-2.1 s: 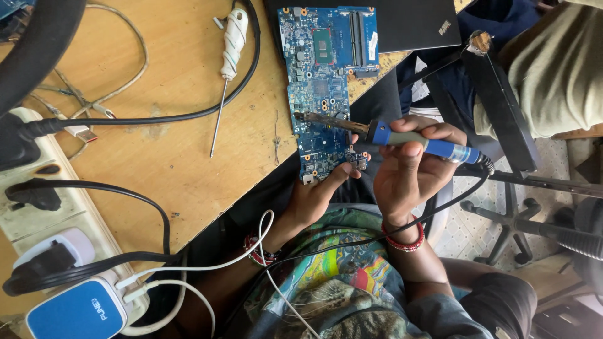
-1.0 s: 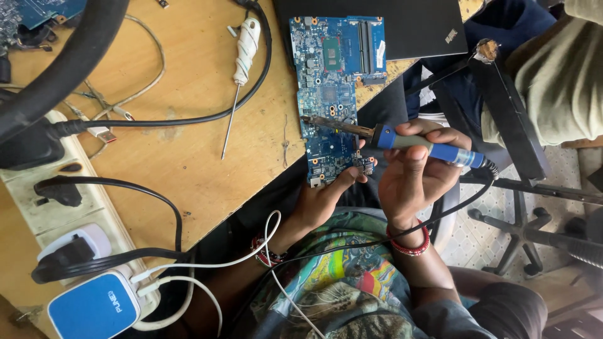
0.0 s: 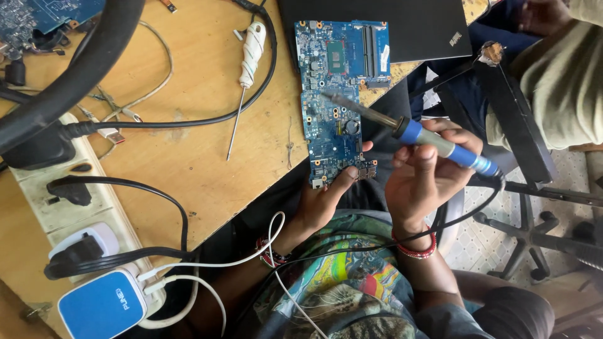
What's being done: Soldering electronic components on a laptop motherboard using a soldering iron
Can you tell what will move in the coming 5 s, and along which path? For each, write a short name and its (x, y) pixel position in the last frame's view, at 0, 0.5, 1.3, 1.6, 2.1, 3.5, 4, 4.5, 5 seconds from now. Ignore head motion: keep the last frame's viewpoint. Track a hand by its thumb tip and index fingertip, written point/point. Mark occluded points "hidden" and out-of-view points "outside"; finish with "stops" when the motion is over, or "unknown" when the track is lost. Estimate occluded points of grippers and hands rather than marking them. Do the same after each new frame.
blue and grey soldering iron: (421, 135) (416, 130) (411, 135) (409, 135) (406, 133) (406, 135) (404, 137) (410, 139) (405, 139)
left hand: (368, 152)/(366, 148) (367, 151)/(367, 148) (365, 156)/(366, 149) (365, 157)/(365, 149) (363, 159)/(364, 150) (364, 164)/(363, 151) stops
right hand: (435, 146)/(451, 136) (443, 130)/(432, 126) (425, 141)/(451, 127) (423, 140)/(449, 127) (419, 137)/(444, 126) (425, 139)/(448, 132) (421, 141)/(449, 134) (426, 146)/(454, 138) (422, 144)/(447, 138)

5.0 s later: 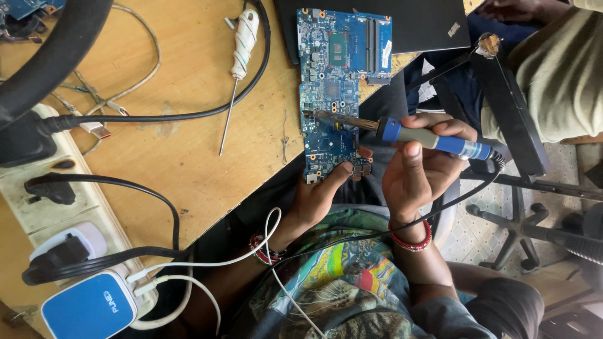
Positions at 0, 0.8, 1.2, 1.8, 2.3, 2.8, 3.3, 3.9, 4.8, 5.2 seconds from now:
blue and grey soldering iron: (401, 134) (394, 143) (387, 157) (389, 152) (386, 155) (387, 155) (386, 155) (385, 155) (403, 152) (392, 152)
right hand: (419, 140)/(444, 133) (403, 152)/(437, 148) (390, 170)/(426, 169) (394, 163)/(429, 161) (391, 166)/(423, 165) (389, 165)/(424, 166) (390, 165)/(424, 166) (390, 165)/(423, 166) (411, 169)/(445, 168) (401, 165)/(434, 162)

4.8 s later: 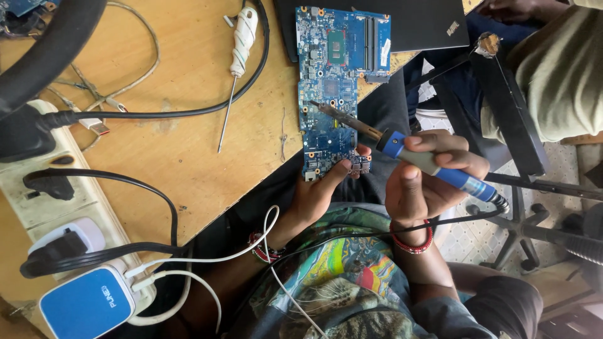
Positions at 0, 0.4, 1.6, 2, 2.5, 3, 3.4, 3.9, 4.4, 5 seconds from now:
blue and grey soldering iron: (403, 151) (392, 150) (381, 153) (405, 151) (390, 148) (390, 148) (389, 144) (387, 147) (398, 133) (396, 132)
left hand: (360, 170)/(353, 151) (361, 169)/(354, 150) (355, 166)/(357, 162) (357, 159)/(364, 155) (358, 162)/(363, 155) (361, 161)/(363, 153) (362, 161)/(362, 153) (354, 158)/(361, 156) (358, 158)/(359, 149) (360, 159)/(362, 151)
right hand: (411, 167)/(445, 166) (401, 164)/(434, 160) (386, 163)/(424, 164) (415, 169)/(448, 166) (402, 156)/(432, 151) (402, 156)/(431, 152) (398, 150)/(430, 150) (394, 155)/(430, 152) (408, 144)/(438, 138) (406, 141)/(432, 134)

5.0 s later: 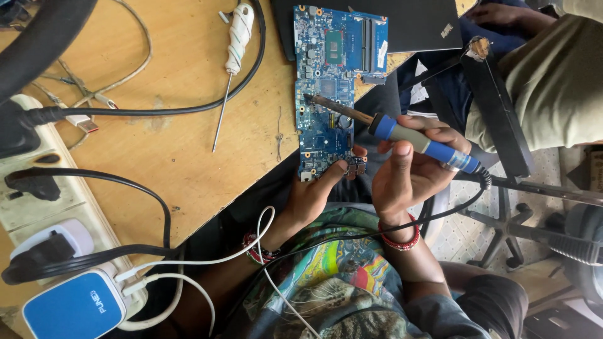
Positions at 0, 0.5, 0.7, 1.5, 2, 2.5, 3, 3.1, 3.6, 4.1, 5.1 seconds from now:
left hand: (359, 159)/(360, 151) (360, 159)/(364, 159) (362, 158)/(366, 161) (362, 159)/(365, 160) (362, 158)/(365, 159) stops
right hand: (406, 141)/(432, 135) (402, 140)/(430, 139) (401, 141)/(430, 140) (402, 142)/(431, 137) (409, 142)/(437, 138) (409, 142)/(435, 139) (409, 145)/(435, 142) stops

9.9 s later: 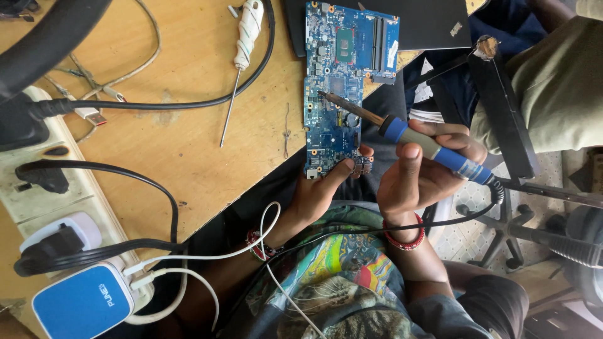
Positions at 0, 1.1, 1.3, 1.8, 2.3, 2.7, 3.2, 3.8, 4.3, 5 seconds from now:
blue and grey soldering iron: (405, 137) (410, 125) (409, 125) (412, 123) (409, 128) (407, 130) (402, 135) stops

